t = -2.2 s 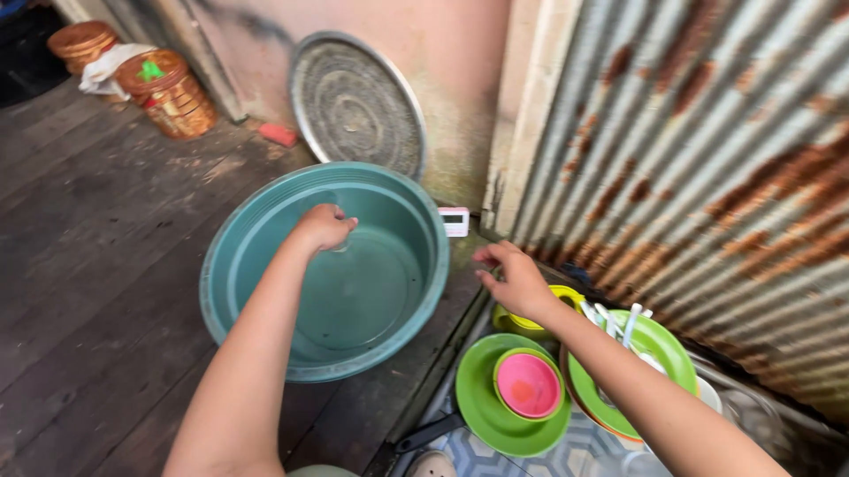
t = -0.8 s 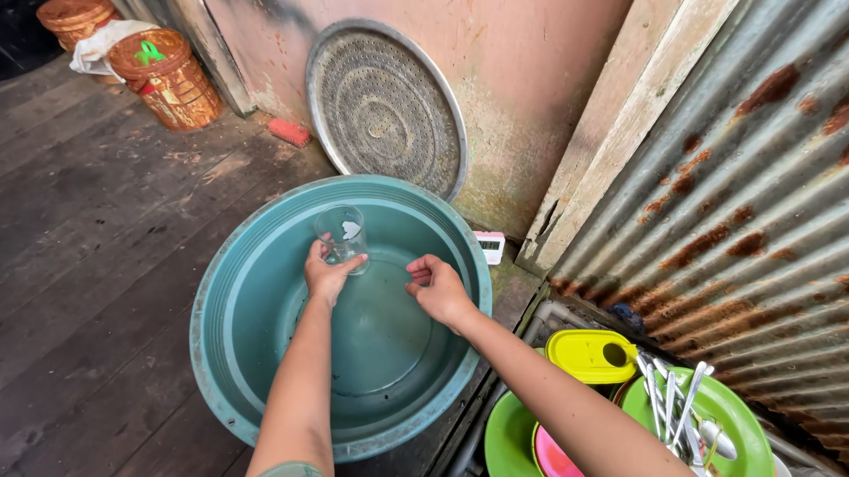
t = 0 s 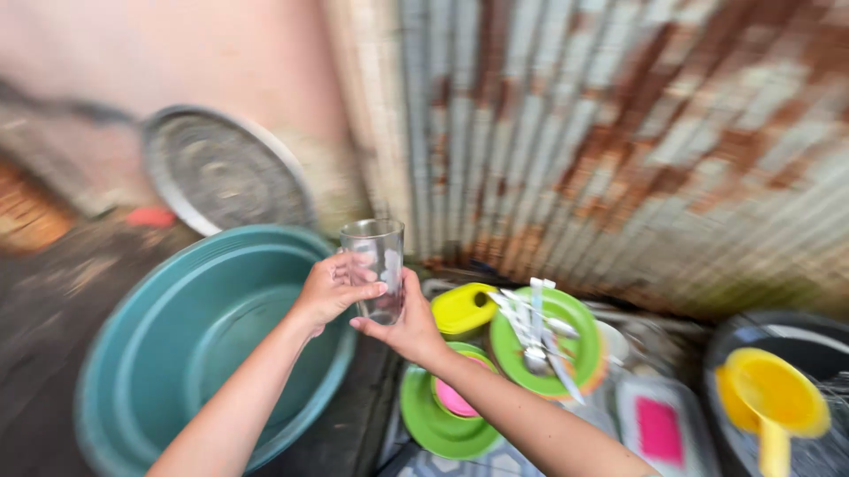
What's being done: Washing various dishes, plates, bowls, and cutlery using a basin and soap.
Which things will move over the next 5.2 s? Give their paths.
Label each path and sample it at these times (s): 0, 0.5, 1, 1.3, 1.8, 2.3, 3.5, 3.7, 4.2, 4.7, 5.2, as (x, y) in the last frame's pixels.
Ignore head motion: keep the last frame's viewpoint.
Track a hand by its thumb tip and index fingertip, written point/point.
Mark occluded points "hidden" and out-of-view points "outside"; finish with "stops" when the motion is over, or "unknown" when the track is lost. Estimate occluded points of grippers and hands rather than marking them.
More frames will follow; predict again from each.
clear drinking glass: (375, 270) (668, 316) (688, 321) (691, 325) (641, 363) (633, 387) (632, 407) (637, 411) (628, 404) stops
teal plastic basin: (216, 358) (216, 358) (216, 358) (216, 358) (216, 358) (216, 358) (216, 358) (216, 358) (216, 358) (216, 358) (241, 370)
yellow water dipper: (772, 395) (772, 395) (772, 395) (772, 395) (772, 395) (772, 395) (772, 395) (772, 395) (771, 411) (819, 404) (694, 312)
left hand: (380, 289)/(372, 264) (576, 328)/(558, 286) (504, 362)/(489, 326) (487, 360)/(476, 325) (572, 392)/(556, 345) (655, 399)/(620, 326) (631, 434)/(638, 381) (634, 440)/(653, 383) outside outside/(734, 476) (403, 351)/(381, 331)
right hand: (355, 323)/(389, 269) (681, 290)/(663, 305) (701, 298)/(678, 314) (694, 307)/(674, 325) (617, 388)/(649, 364) (612, 415)/(644, 373) (706, 376)/(706, 367) (790, 399)/(837, 405) (776, 428)/(753, 438) (812, 418)/(806, 429) (726, 345)/(718, 356)

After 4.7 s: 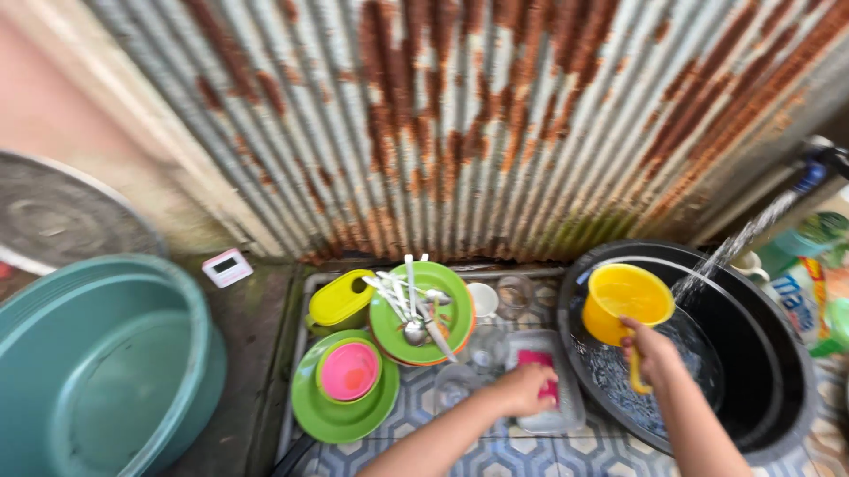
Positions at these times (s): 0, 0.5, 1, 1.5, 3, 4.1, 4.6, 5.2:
teal plastic basin: (106, 368) (20, 397) (110, 414) (110, 414) (110, 414) (110, 414) (173, 394) (150, 390)
yellow water dipper: (626, 303) (473, 241) (187, 305) (79, 373) (390, 212) (674, 363) stops
left hand: (555, 404)/(555, 380) (220, 337)/(195, 322) (217, 401)/(221, 408) (165, 411)/(173, 392) (115, 394)/(112, 382) (372, 297)/(369, 295) outside outside
right hand: (621, 316)/(620, 326) (495, 267)/(495, 279) (208, 326)/(241, 326) (87, 396)/(117, 363) (360, 272)/(379, 275) (397, 283)/(389, 298) (206, 412)/(212, 370) (106, 406)/(95, 366)

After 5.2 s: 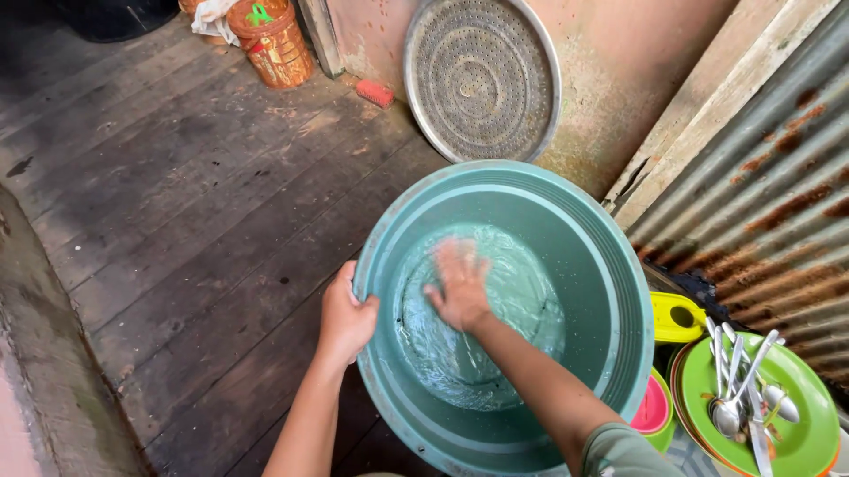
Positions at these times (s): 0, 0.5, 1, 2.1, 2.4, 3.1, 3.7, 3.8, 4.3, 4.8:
teal plastic basin: (501, 318) (524, 325) (523, 323) (575, 320) (670, 372) outside outside outside (642, 342) (472, 300)
left hand: (373, 296)/(374, 268) (400, 277)/(403, 252) (399, 282)/(402, 253) (473, 260)/(472, 226) (667, 296)/(658, 246) outside outside outside (457, 214)/(455, 187) (336, 274)/(334, 257)
right hand: (430, 286)/(440, 247) (419, 327)/(420, 281) (528, 358)/(558, 315) (630, 384)/(677, 360) (654, 387)/(669, 371) (697, 404)/(693, 392) (695, 404)/(682, 399) (686, 404)/(674, 400) (686, 353)/(665, 340) (582, 276)/(580, 258)

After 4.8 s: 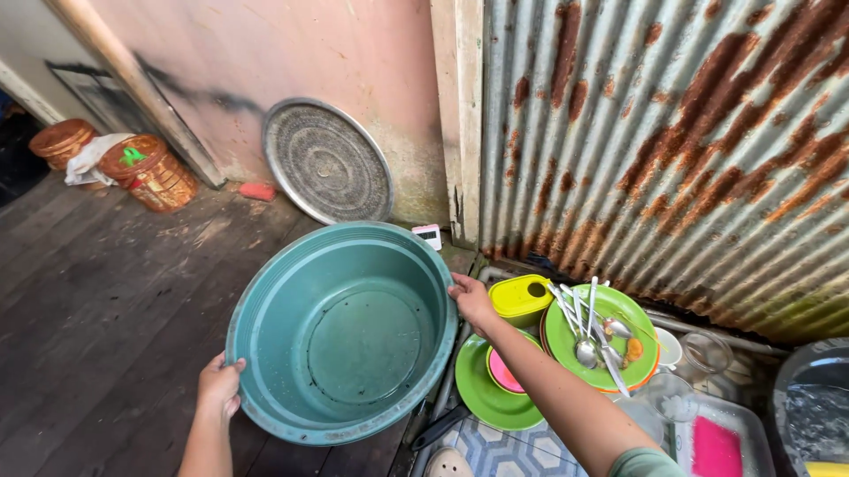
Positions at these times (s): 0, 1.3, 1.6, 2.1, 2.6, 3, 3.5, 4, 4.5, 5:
teal plastic basin: (342, 333) (388, 296) stops
pink sponge: (716, 448) (706, 461) hidden hidden hidden hidden hidden hidden hidden (741, 397)
tall clear plastic tumbler: (641, 421) (641, 421) (641, 421) (641, 421) (660, 441) (647, 418) (642, 397) (640, 398) (643, 391) (671, 385)
left hand: (247, 356)/(243, 342) (714, 424)/(720, 402) (821, 464)/(827, 446) (658, 468)/(624, 406) (678, 474)/(647, 410) (623, 375)/(622, 370) (613, 363)/(659, 384) (610, 367)/(653, 382) (611, 360)/(650, 380) (653, 361)/(664, 369)
right hand: (448, 287)/(444, 274) outside/(693, 442) outside (698, 468)/(697, 450) outside/(714, 442) (716, 468)/(711, 449) (707, 469)/(730, 436) outside outside/(744, 456) (738, 401)/(748, 376)

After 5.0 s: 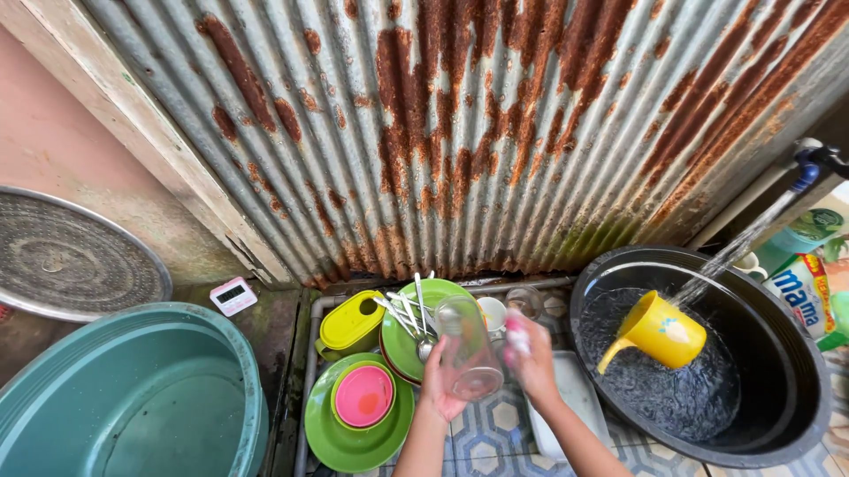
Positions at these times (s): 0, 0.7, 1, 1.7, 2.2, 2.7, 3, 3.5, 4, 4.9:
yellow water dipper: (661, 331) (661, 331) (661, 331) (661, 331) (661, 331) (661, 331) (659, 316) (668, 326) (681, 339) (681, 339)
pink sponge: (515, 337) (477, 306) (495, 355) (463, 341) (481, 332) (498, 324) (517, 323) (495, 325) (427, 330) (432, 341)
tall clear plastic tumbler: (467, 348) (488, 378) (489, 364) (452, 335) (471, 356) (509, 319) (525, 318) (504, 322) (467, 343) (458, 378)
left hand: (442, 336)/(463, 335) (479, 386)/(479, 354) (477, 410)/(462, 327) (434, 305)/(450, 309) (445, 325)/(460, 324) (470, 294)/(493, 293) (487, 296)/(510, 294) (465, 301)/(486, 297) (440, 317)/(445, 311) (430, 353)/(453, 338)
right hand: (515, 341)/(516, 316) (484, 319)/(477, 299) (486, 309)/(476, 342) (474, 373)/(463, 353) (450, 352)/(443, 331) (635, 284)/(645, 289) (634, 303)/(676, 319) (697, 314)/(710, 331) (454, 364)/(440, 334) (429, 354)/(421, 337)

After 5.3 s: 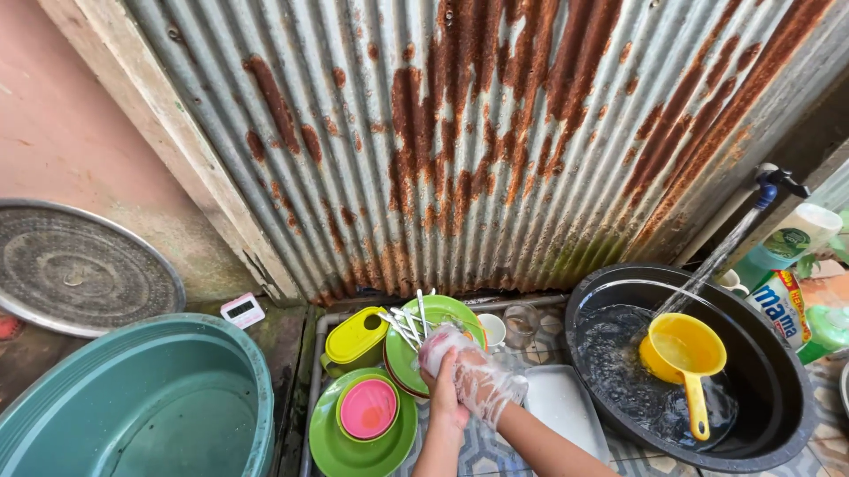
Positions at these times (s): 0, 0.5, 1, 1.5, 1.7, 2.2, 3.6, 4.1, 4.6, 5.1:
left hand: (450, 351)/(429, 352) (443, 350)/(464, 343) (452, 349)/(469, 340) (436, 345)/(456, 335) (443, 340)/(439, 334) (424, 348)/(428, 338) (432, 361)/(451, 344) (434, 353)/(458, 339) (435, 357)/(455, 340) (422, 350)/(455, 337)
right hand: (441, 366)/(433, 352) (454, 361)/(444, 348) (458, 395)/(452, 375) (478, 368)/(473, 343) (461, 384)/(455, 363) (463, 352)/(445, 338) (447, 358)/(432, 342) (458, 353)/(443, 341) (474, 346)/(458, 329) (478, 376)/(470, 348)

